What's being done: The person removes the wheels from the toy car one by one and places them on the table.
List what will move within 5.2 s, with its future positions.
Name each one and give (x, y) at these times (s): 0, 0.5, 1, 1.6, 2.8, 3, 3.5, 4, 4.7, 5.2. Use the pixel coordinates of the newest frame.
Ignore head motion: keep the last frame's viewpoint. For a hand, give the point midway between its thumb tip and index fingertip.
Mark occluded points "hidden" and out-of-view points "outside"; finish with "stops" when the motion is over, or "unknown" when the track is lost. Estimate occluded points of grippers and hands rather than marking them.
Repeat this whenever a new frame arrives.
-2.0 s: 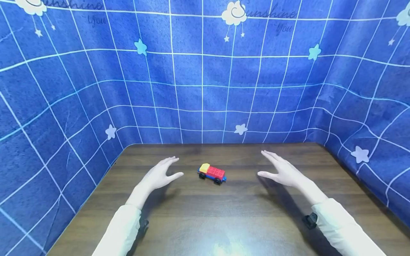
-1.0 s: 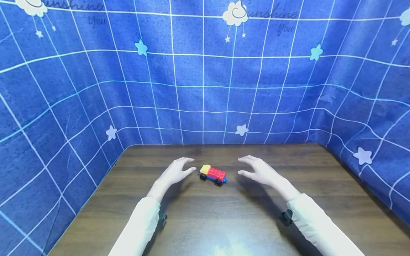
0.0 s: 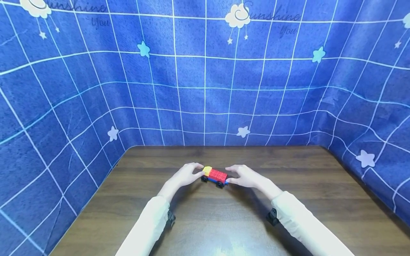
red, yellow and blue toy car: (215, 176) (214, 176) (215, 177) (215, 178) (218, 172) (218, 171) (219, 168) (218, 164) (218, 166) (221, 169)
small black toy wheel: hidden hidden hidden hidden (220, 161) (220, 160) (220, 156) (220, 152) (224, 154) (229, 158)
left hand: (200, 170) (199, 172) (202, 173) (205, 175) (208, 166) (208, 165) (208, 161) (209, 158) (212, 157) (217, 160)
right hand: (222, 174) (221, 178) (220, 180) (218, 182) (222, 178) (223, 177) (224, 174) (222, 173) (224, 164) (224, 160)

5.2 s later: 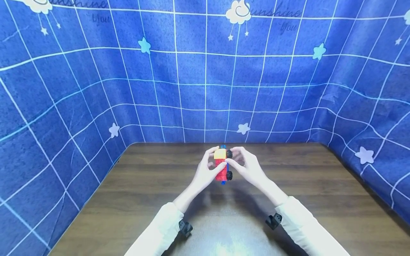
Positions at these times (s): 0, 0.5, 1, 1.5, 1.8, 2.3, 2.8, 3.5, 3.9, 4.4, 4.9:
small black toy wheel: (229, 154) (231, 157) (230, 156) (230, 154) (228, 151) (233, 155) (233, 155) (229, 155) (232, 158) (240, 163) (248, 166)
small black toy wheel: (229, 175) (228, 180) (227, 178) (227, 176) (227, 174) (230, 177) (227, 178) (222, 176) (220, 178) stops
right hand: (224, 156) (225, 158) (224, 156) (225, 153) (225, 154) (228, 158) (229, 159) (224, 156) (227, 159) (234, 164) (242, 167)

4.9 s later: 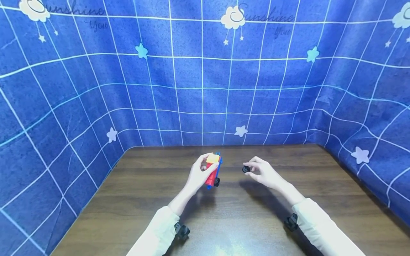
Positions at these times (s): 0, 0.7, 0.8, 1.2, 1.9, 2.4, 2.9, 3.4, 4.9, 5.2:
small black toy wheel: (246, 169) (252, 173) (253, 174) (253, 178) stops
small black toy wheel: (217, 181) (216, 181) (216, 180) (217, 179) (215, 180) (212, 180) (217, 177) (219, 177) (222, 176) (222, 175)
right hand: (240, 169) (247, 174) (248, 174) (249, 178) (248, 179) (248, 175) (241, 171) (236, 169) (218, 177) (216, 178)

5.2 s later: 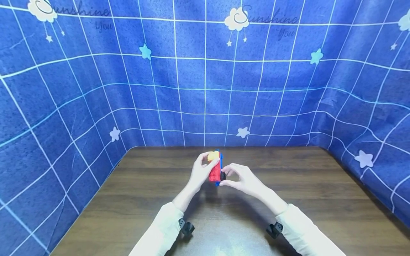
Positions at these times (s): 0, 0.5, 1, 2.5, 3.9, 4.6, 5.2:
small black toy wheel: (223, 176) (223, 173) (222, 170) (223, 167) (228, 169) stops
right hand: (217, 179) (217, 176) (216, 172) (217, 169) (223, 172) (219, 170) (220, 170)

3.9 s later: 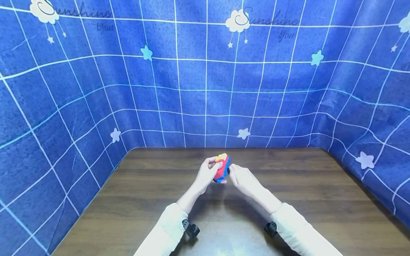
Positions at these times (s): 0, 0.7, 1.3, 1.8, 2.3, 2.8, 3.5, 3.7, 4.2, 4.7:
small black toy wheel: (229, 170) (227, 168) (228, 171) (230, 172) (237, 172) (244, 172) (252, 174) (254, 175) (260, 174) (264, 177)
right hand: (224, 174) (220, 171) (221, 172) (226, 173) (232, 173) (239, 173) (248, 175) (250, 175) (256, 175) (260, 177)

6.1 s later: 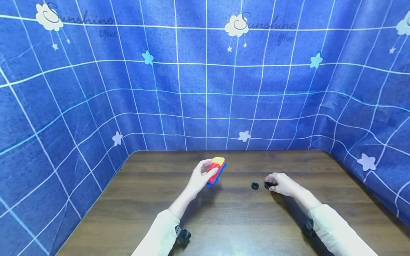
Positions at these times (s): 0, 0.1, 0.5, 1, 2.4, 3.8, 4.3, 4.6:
right hand: (263, 185) (263, 185) (265, 179) (259, 174) (240, 171) (229, 172) (227, 174) (225, 173)

